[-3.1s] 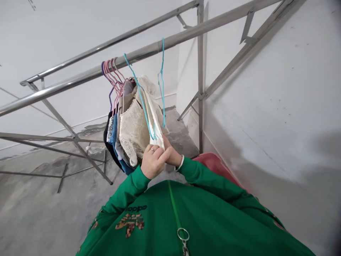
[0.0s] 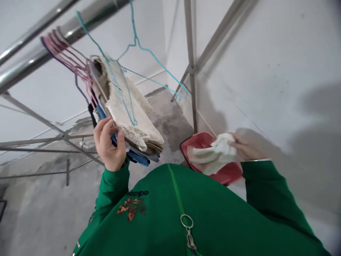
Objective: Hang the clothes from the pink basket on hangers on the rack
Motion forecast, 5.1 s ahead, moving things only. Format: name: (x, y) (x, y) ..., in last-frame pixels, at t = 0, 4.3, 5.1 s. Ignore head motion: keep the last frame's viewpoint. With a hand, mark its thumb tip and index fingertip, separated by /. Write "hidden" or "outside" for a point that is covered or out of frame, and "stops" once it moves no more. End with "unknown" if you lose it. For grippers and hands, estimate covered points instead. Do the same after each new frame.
olive garment: (104, 89) (104, 89) (138, 121)
teal hanger: (147, 68) hidden (234, 3)
teal hanger: (116, 82) hidden (199, 19)
dark pink hanger: hidden (92, 62) (96, 56)
left hand: (123, 133)/(116, 120) (149, 162)/(152, 160) (142, 164)/(146, 162)

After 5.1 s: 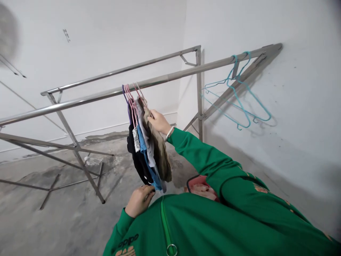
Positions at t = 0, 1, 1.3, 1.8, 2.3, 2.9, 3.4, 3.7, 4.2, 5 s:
olive garment: (159, 146) (171, 138) (167, 136) (170, 134) (169, 143) (163, 143) (162, 147) (161, 141) (165, 148) (179, 180)
pale pink hanger: (145, 105) (179, 114) (178, 105) (168, 111) (167, 105) (165, 104) (164, 103) (172, 101) (197, 98) (204, 93)
dark pink hanger: (140, 95) (164, 87) (163, 104) (164, 100) (163, 102) (161, 104) (162, 101) (164, 101) (190, 102) (199, 91)
left hand: (153, 191)/(156, 190) (175, 124)/(171, 123) (165, 132)/(166, 134) (169, 140)/(169, 136) (163, 140)/(163, 126) (165, 138)/(169, 141) (158, 136)/(160, 133) (152, 142)/(153, 136) (155, 145)/(156, 144) (171, 170)/(180, 165)
right hand: (148, 117)/(144, 114) (184, 114)/(186, 120) (184, 113)/(184, 114) (162, 104)/(165, 107) (160, 104)/(163, 105) (158, 101)/(160, 104) (158, 100)/(159, 102) (161, 95)/(162, 97) (189, 86)/(191, 87) (213, 97)/(214, 96)

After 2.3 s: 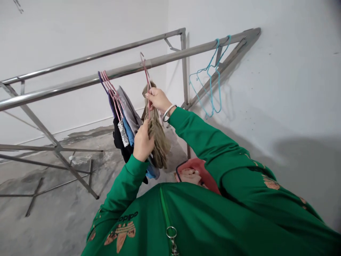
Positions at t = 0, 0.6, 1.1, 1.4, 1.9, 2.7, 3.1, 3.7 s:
olive garment: (157, 135) (151, 136) (150, 140) (149, 134) (154, 140) (169, 170) (169, 169) (202, 172)
pale pink hanger: (152, 96) (150, 95) (149, 94) (157, 91) (180, 88) (186, 83) (213, 66) hidden
dark pink hanger: (149, 92) (147, 95) (147, 92) (150, 92) (175, 92) (184, 80) (212, 62) hidden
left hand: (151, 133)/(150, 119) (151, 131)/(157, 134) (145, 130)/(147, 127) (140, 136)/(140, 130) (143, 139)/(144, 137) (160, 162)/(169, 155) (165, 160)/(174, 154) (194, 168)/(197, 159)
right hand: (145, 95)/(148, 96) (142, 92)/(145, 95) (143, 91)/(144, 93) (146, 85)/(147, 87) (173, 75)/(175, 76) (198, 86)/(198, 85) (221, 78)/(221, 72) (220, 165)/(218, 163)

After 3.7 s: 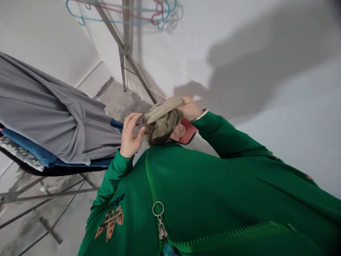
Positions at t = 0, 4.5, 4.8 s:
gray and white patterned garment: (21, 154) (32, 141) outside
left hand: (144, 127)/(143, 116) (46, 137)/(33, 141) (43, 153)/(39, 155)
right hand: (168, 108)/(167, 105) (147, 124)/(143, 121) (70, 140)/(35, 110)

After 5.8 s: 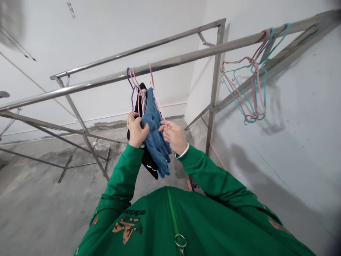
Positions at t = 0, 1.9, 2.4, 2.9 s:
blue garment: (156, 134) hidden hidden (222, 174)
gray and white patterned garment: (143, 100) hidden hidden (151, 121)
pink hanger: (140, 89) (153, 109) stops

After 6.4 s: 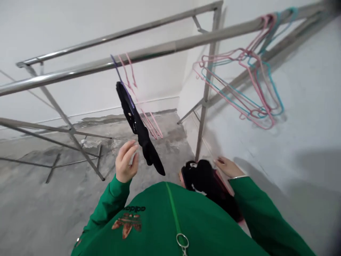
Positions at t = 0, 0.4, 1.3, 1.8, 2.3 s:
black garment with buttons: (140, 129) (142, 138) (142, 139) (144, 137) (145, 138)
pink hanger: (145, 107) (146, 109) (213, 89) (235, 81) (221, 84)
pink hanger: (140, 108) (140, 110) (207, 90) (225, 82) (213, 84)
purple hanger: (125, 89) (126, 94) (126, 90) (128, 91) (134, 99)
left hand: (137, 153)/(140, 146) (130, 135)/(131, 132) (125, 89)/(121, 78) (126, 85)/(126, 75) (122, 90)/(124, 85)

